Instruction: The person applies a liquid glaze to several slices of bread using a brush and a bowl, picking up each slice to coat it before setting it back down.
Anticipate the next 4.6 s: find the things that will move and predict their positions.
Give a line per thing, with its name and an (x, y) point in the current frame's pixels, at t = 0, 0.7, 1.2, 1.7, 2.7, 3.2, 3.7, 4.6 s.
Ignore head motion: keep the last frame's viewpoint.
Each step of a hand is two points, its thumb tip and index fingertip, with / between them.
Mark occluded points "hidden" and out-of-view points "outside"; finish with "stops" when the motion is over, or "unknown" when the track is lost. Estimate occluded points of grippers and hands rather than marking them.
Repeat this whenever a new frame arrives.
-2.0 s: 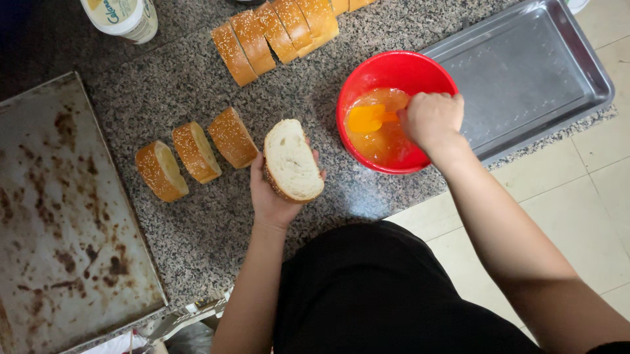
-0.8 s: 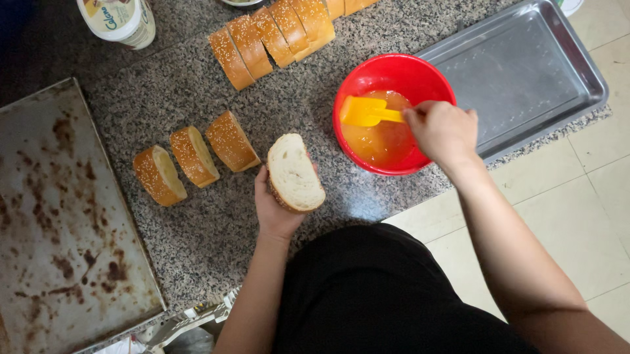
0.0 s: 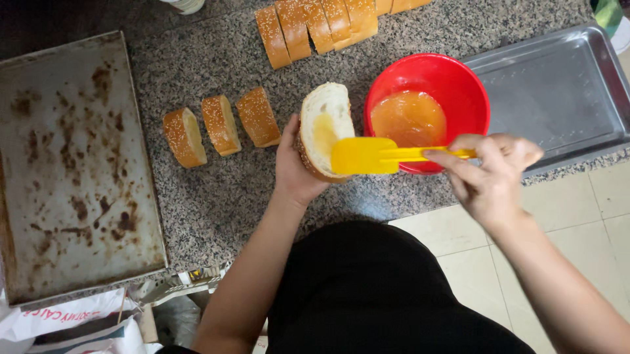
yellow spatula: (399, 155) (417, 126) (409, 135) (388, 149) (408, 120) (415, 106) (446, 90) (416, 122)
sesame bread slice: (326, 132) (333, 134) (333, 129) (330, 129) (334, 143) (332, 144) (326, 148) (325, 149)
left hand: (295, 115)/(331, 102) (301, 120)/(333, 105) (303, 120)/(335, 104) (297, 120)/(326, 104) (301, 129)/(333, 115) (304, 128)/(334, 116) (298, 131)/(329, 121) (298, 134)/(327, 123)
right hand: (445, 163)/(434, 154) (444, 138)/(446, 126) (426, 153)/(429, 140) (421, 160)/(421, 152) (435, 132)/(436, 118) (434, 122)/(436, 110) (475, 103)/(479, 93) (433, 119)/(436, 117)

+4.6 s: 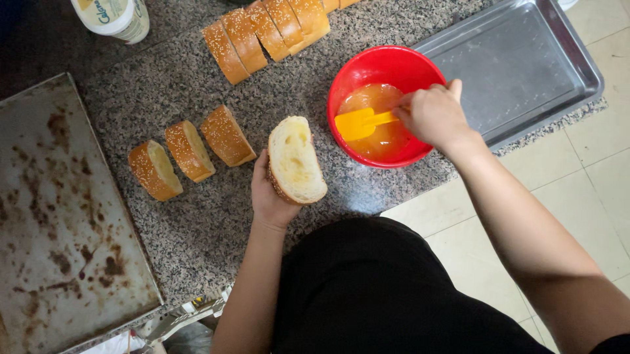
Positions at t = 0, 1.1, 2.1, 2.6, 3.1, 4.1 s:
yellow spatula: (381, 118) (386, 160) (356, 112) (349, 121) (359, 142) (403, 114)
sesame bread slice: (295, 161) (287, 146) (305, 164) (301, 168) (282, 152) (286, 158)
left hand: (265, 150)/(292, 134) (257, 137)/(280, 113) (273, 145)/(304, 130) (268, 147)/(299, 132) (249, 145)/(276, 125) (272, 161)/(271, 157)
right hand: (397, 112)/(400, 109) (423, 152)/(414, 149) (378, 124)/(379, 116) (375, 125)/(376, 115) (382, 148)/(382, 140) (421, 112)/(431, 111)

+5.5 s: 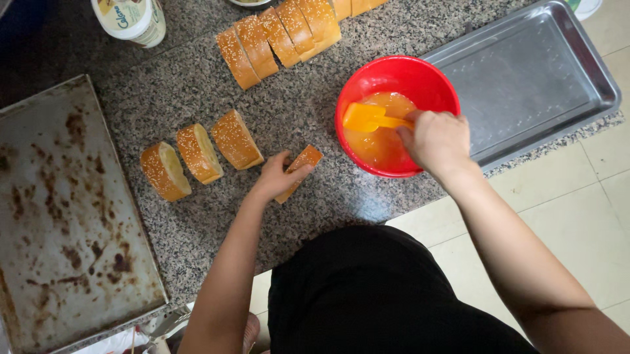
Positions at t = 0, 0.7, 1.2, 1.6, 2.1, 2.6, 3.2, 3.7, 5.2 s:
yellow spatula: (386, 122) (389, 128) (383, 124) (384, 121) (367, 132) (401, 150) (366, 126) (367, 118) (353, 117)
sesame bread slice: (299, 171) (302, 169) (308, 174) (305, 180) (311, 159) (291, 156) (297, 163) (293, 160) (298, 167)
left hand: (310, 170)/(286, 153) (319, 176)/(282, 147) (326, 185)/(290, 148) (324, 180)/(305, 159) (265, 141)/(318, 131) (246, 137)/(300, 127) (256, 143)/(306, 128) (249, 153)/(301, 131) (257, 148)/(306, 130)
right hand: (400, 131)/(411, 124) (402, 134)/(416, 131) (398, 131)/(410, 126) (398, 127)/(406, 118) (402, 146)/(398, 137) (438, 158)/(430, 150) (389, 132)/(388, 121) (389, 128)/(390, 119) (382, 121)/(382, 111)

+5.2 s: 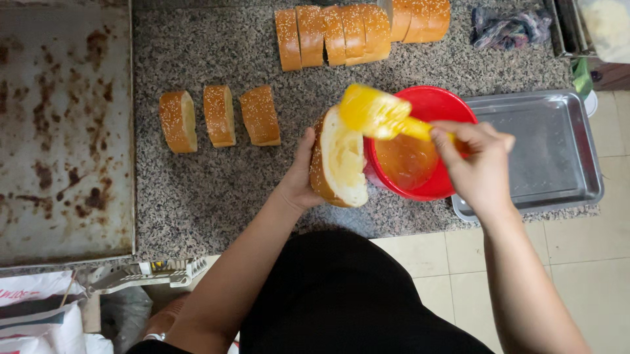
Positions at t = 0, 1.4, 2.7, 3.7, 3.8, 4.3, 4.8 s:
yellow spatula: (408, 126) (421, 145) (442, 141) (413, 166) (402, 166) (381, 160) (398, 147)
sesame bread slice: (339, 157) (338, 163) (329, 164) (329, 147) (333, 150) (337, 159) (338, 157)
left hand: (308, 127)/(355, 126) (312, 127)/(358, 138) (302, 131)/(348, 140) (298, 125)/(332, 117) (303, 127)/(335, 119) (309, 136)/(344, 129) (310, 133)/(347, 129)
right hand: (436, 138)/(437, 129) (447, 145)/(449, 152) (458, 165)/(466, 153) (440, 196)/(436, 179) (426, 193)/(421, 179) (407, 184)/(400, 175) (417, 177)/(413, 167)

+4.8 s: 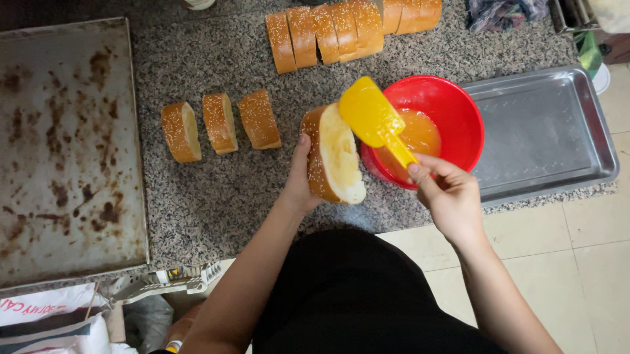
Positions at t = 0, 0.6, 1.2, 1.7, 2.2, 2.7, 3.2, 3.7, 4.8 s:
yellow spatula: (392, 141) (406, 136) (371, 171) (391, 198) (397, 187) (389, 186) (371, 188) (389, 157) (395, 159)
sesame bread slice: (333, 154) (331, 153) (329, 154) (319, 144) (309, 135) (301, 131) (300, 127) (299, 129) (290, 140)
left hand: (303, 133)/(340, 126) (296, 130)/(341, 122) (294, 125)/(340, 120) (284, 119)/(333, 117) (270, 110)/(320, 104) (262, 113)/(307, 103) (257, 112)/(299, 99) (256, 114)/(295, 101) (260, 126)/(275, 118)
right hand: (413, 169)/(409, 159) (420, 166)/(420, 153) (411, 190)/(405, 175) (434, 207)/(422, 191) (435, 203)/(426, 188) (420, 203)/(411, 187) (400, 206)/(392, 192) (411, 185)/(402, 176) (414, 187)/(412, 174)

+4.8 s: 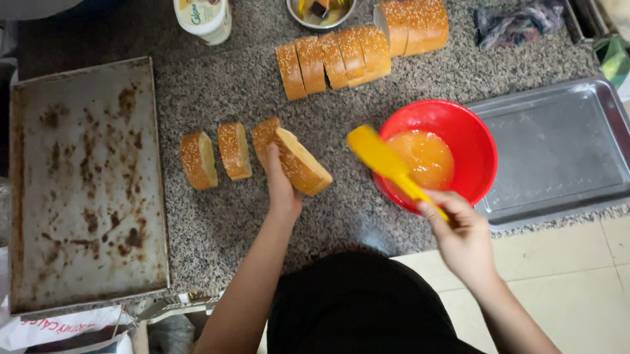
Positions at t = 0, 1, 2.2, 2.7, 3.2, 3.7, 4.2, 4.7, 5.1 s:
yellow spatula: (402, 179) (425, 136) (434, 137) (461, 141) (444, 162) (418, 153) (427, 151) (426, 153) (431, 146)
sesame bread slice: (299, 162) hidden (303, 128) stops
sesame bread slice: (289, 72) (289, 72) (292, 62) (273, 58) (322, 132) (338, 167) (343, 172) (348, 178) (350, 176)
left hand: (270, 149)/(286, 140) (347, 154)/(320, 101) (308, 67)/(285, 59) (263, 62)/(260, 53) (290, 141)/(318, 123) (299, 155)/(332, 143) (301, 156)/(338, 147) (311, 159)/(344, 151) (313, 157)/(346, 148)
right hand: (422, 207)/(420, 194) (443, 169)/(444, 158) (447, 170)/(446, 160) (473, 173)/(473, 163) (456, 176)/(468, 171) (424, 163)/(433, 158) (429, 162)/(440, 157) (427, 161)/(436, 157) (439, 162)/(451, 157)

